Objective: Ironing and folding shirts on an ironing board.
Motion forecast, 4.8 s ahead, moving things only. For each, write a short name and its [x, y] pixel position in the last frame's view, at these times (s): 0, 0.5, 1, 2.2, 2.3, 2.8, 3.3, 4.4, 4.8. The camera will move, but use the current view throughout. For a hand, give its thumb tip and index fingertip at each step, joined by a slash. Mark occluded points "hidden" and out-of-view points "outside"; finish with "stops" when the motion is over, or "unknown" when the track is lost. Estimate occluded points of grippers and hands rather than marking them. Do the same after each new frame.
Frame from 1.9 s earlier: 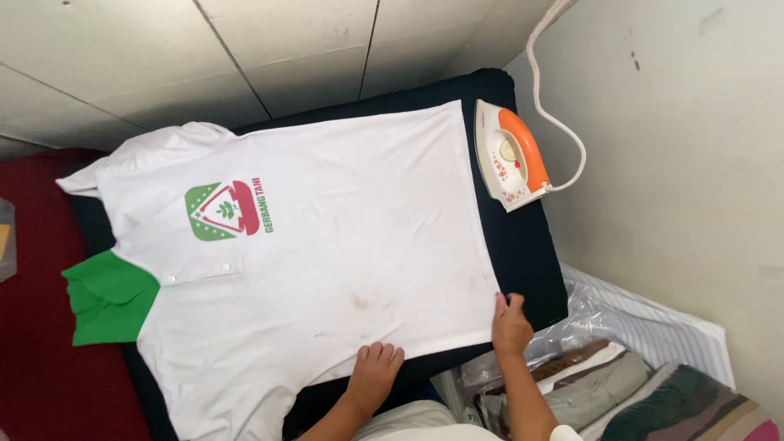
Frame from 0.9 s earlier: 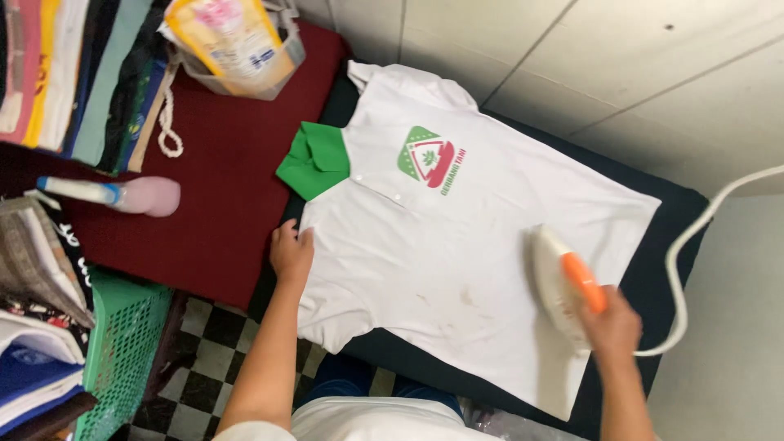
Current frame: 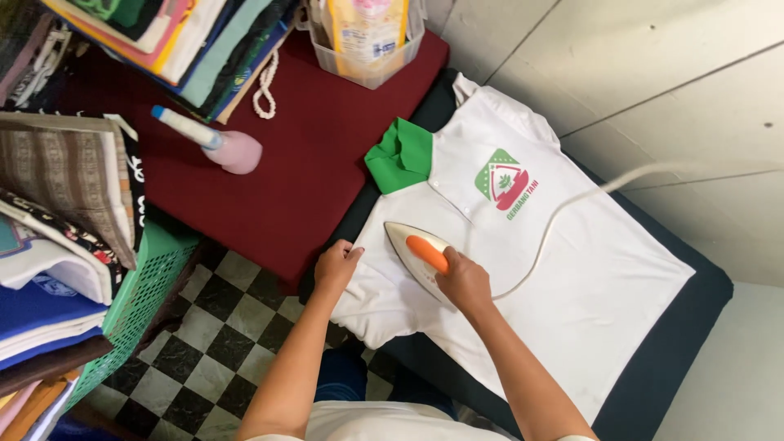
white polo shirt with green collar: [514, 251] [514, 250] [518, 261] [504, 262] [502, 261] [497, 261] [505, 261] stops
white and orange iron: [424, 260] [406, 262] [500, 284] [485, 316] [455, 311] [569, 405] [512, 377] [528, 346] [450, 241]
right hand: [437, 269]/[445, 256] [422, 276]/[426, 261] [520, 303]/[528, 294] [508, 339]/[509, 319] [481, 332]/[479, 311] [583, 425]/[599, 419] [528, 405]/[539, 388] [549, 369]/[557, 360] [472, 257]/[474, 247]

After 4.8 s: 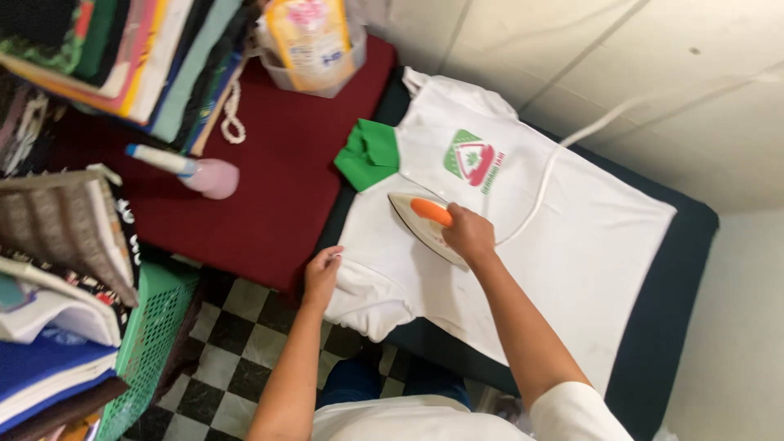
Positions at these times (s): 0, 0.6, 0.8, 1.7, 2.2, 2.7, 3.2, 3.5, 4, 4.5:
white polo shirt with green collar: [492, 233] [486, 234] [491, 230] [487, 239] [486, 237] [471, 239] [453, 237] [459, 239] [485, 236] [475, 282]
white and orange iron: [430, 222] [384, 244] [419, 247] [612, 342] [447, 304] [551, 343] [627, 351] [655, 331] [667, 340] [667, 340]
left hand: [340, 256]/[343, 248] [336, 258]/[341, 250] [336, 258]/[342, 251] [336, 261]/[342, 253] [330, 256]/[336, 247] [323, 256]/[331, 248] [311, 252]/[305, 246] [324, 246]/[311, 251] [339, 242]/[329, 245] [322, 297]/[316, 302]
right hand: [450, 229]/[451, 220] [406, 248]/[403, 239] [436, 257]/[439, 244] [627, 345]/[640, 345] [469, 322]/[465, 305] [572, 365]/[582, 353] [660, 364]/[669, 363] [655, 347]/[675, 347] [592, 389]/[591, 399] outside

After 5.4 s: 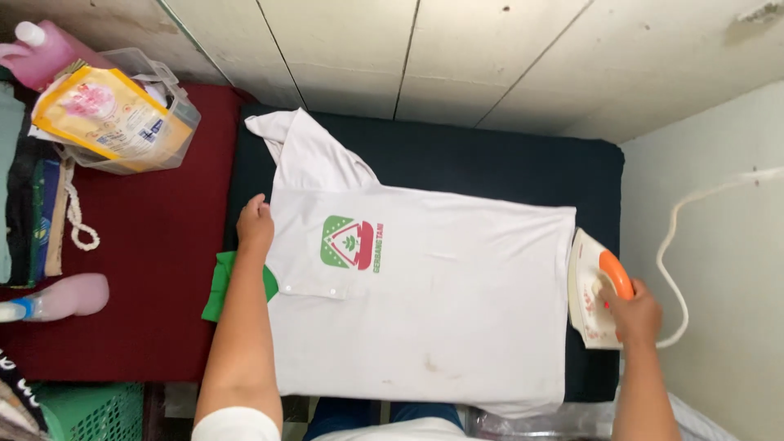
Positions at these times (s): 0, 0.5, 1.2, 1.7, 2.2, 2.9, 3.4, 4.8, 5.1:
white polo shirt with green collar: [410, 292] [401, 287] [403, 288] [391, 282] [371, 275] [386, 275] [394, 285] [398, 281] [389, 288]
white and orange iron: [600, 289] [497, 306] [452, 230] [331, 203] [269, 218] [317, 215] [483, 226] [264, 263] [320, 285]
left hand: [262, 204]/[261, 196] [263, 137]/[259, 137] [271, 200]/[261, 206] [265, 229]/[255, 231] [234, 249]/[231, 248] [232, 251]/[246, 239] [235, 257]/[247, 244] [203, 258]/[202, 254] [200, 257]/[201, 254]
right hand: [601, 294]/[623, 288] [512, 315]/[513, 304] [467, 242]/[466, 234] [355, 211]/[352, 200] [305, 220]/[300, 209] [356, 220]/[356, 208] [501, 237]/[509, 229] [311, 260]/[303, 254] [375, 278]/[369, 268]

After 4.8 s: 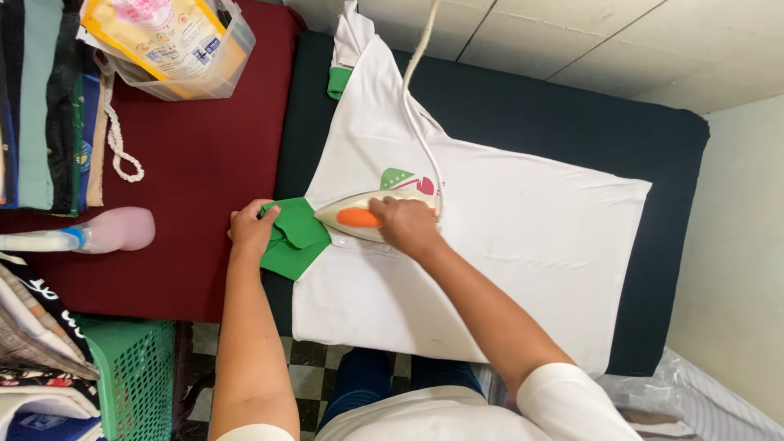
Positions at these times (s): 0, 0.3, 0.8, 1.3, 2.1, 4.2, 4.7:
white polo shirt with green collar: [466, 251] [457, 258] [454, 253] [436, 257] [436, 257] hidden [558, 109]
white and orange iron: [368, 217] [427, 244] [384, 255] [549, 260] [660, 201] [687, 180] [687, 180]
left hand: [276, 207]/[274, 204] [275, 206]/[273, 204] [274, 203]/[270, 198] [270, 206]/[263, 200] [326, 155]/[310, 157] unknown
right hand: [390, 221]/[383, 214] [451, 245]/[446, 234] [404, 259]/[401, 253] [541, 273]/[553, 262] [651, 214]/[665, 210] unknown

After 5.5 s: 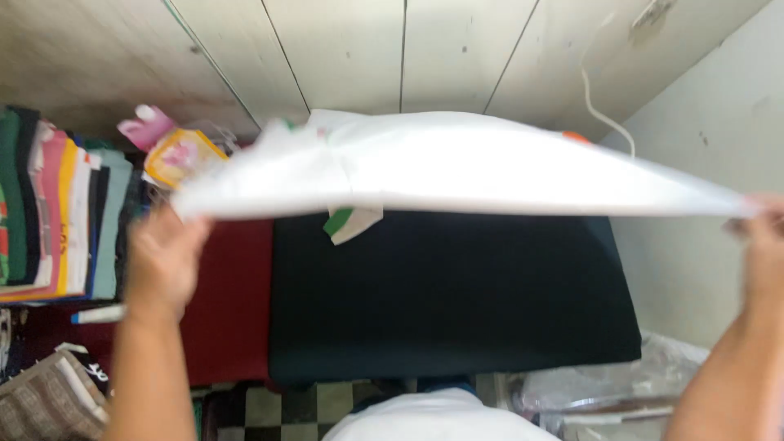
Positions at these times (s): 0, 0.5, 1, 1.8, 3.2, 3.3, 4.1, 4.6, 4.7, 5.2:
white polo shirt with green collar: [429, 169] [444, 225] [451, 236] [418, 238] [400, 229] [401, 229] [394, 226] [394, 227] [395, 227] [387, 222]
left hand: [205, 222]/[205, 198] [314, 356]/[317, 345] [321, 303]/[319, 295] [306, 320]/[307, 321] [288, 274]/[277, 268] stops
right hand: [736, 217]/[731, 209] [609, 307]/[600, 300] [594, 312]/[588, 304] [417, 241]/[407, 236] [323, 133]/[325, 130] [327, 129]/[331, 127] [324, 157]/[323, 155] [321, 184]/[312, 178] [323, 175]/[316, 174] [323, 77]/[327, 74]

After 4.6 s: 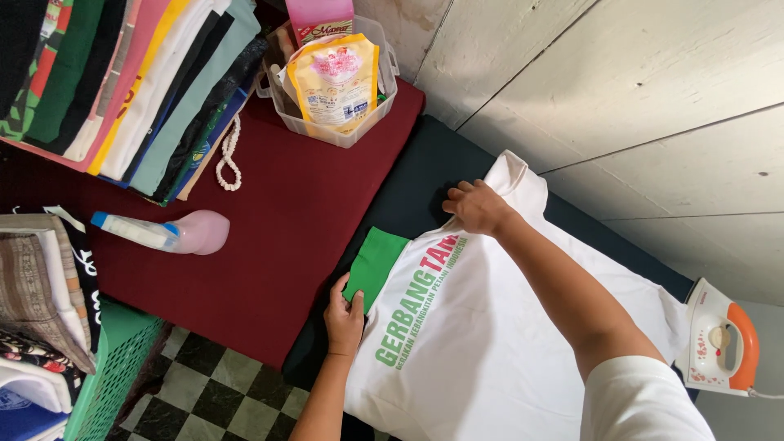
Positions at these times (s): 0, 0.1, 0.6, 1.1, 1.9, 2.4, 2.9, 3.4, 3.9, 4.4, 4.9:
white polo shirt with green collar: [510, 337] [510, 337] [510, 331] [514, 331] [520, 356] [512, 357] [523, 364] [518, 343] [508, 365] [512, 354] [485, 340]
white and orange iron: [720, 341] [720, 341] [720, 341] [720, 341] [720, 341] [720, 341] [727, 387] [532, 414] [402, 382] [401, 404] outside
left hand: [360, 291]/[350, 274] [360, 291]/[350, 274] [358, 290]/[348, 272] [358, 287]/[345, 267] [431, 237]/[425, 217] [429, 212]/[424, 206] [372, 341]/[365, 330] [359, 355]/[346, 349] [352, 346]/[344, 340] [339, 372]/[331, 369] [324, 366]/[316, 361]
right hand: [455, 229]/[448, 212] [462, 219]/[453, 211] [545, 128]/[551, 128] [429, 219]/[422, 212] [670, 335]/[673, 312] [718, 335]/[719, 321] [744, 397]/[764, 401] [554, 438]/[568, 418] [419, 404]/[428, 392] [414, 428]/[413, 414] outside

